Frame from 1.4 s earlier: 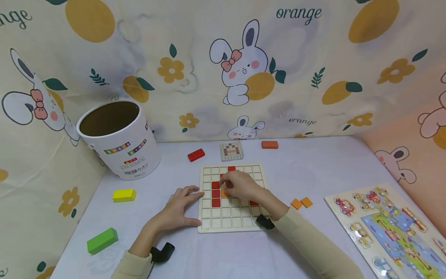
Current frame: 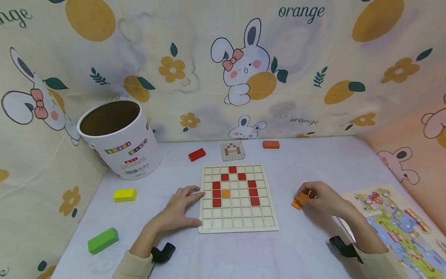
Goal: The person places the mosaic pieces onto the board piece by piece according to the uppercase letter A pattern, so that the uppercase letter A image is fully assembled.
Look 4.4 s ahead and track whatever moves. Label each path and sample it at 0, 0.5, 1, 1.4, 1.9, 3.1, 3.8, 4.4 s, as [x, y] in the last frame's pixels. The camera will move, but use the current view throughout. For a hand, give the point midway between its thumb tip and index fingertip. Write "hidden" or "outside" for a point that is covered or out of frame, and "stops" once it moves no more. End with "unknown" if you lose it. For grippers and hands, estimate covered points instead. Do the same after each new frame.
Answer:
orange square mosaic tile: [302, 198] [246, 190] [235, 191] stops
orange square mosaic tile: [296, 205] [296, 205] [296, 205] [296, 205] [296, 205] [296, 202] [255, 190] [244, 192]
right hand: [301, 200] [249, 190] [238, 190] [237, 192] [261, 184] [297, 203] [257, 189] [244, 192]

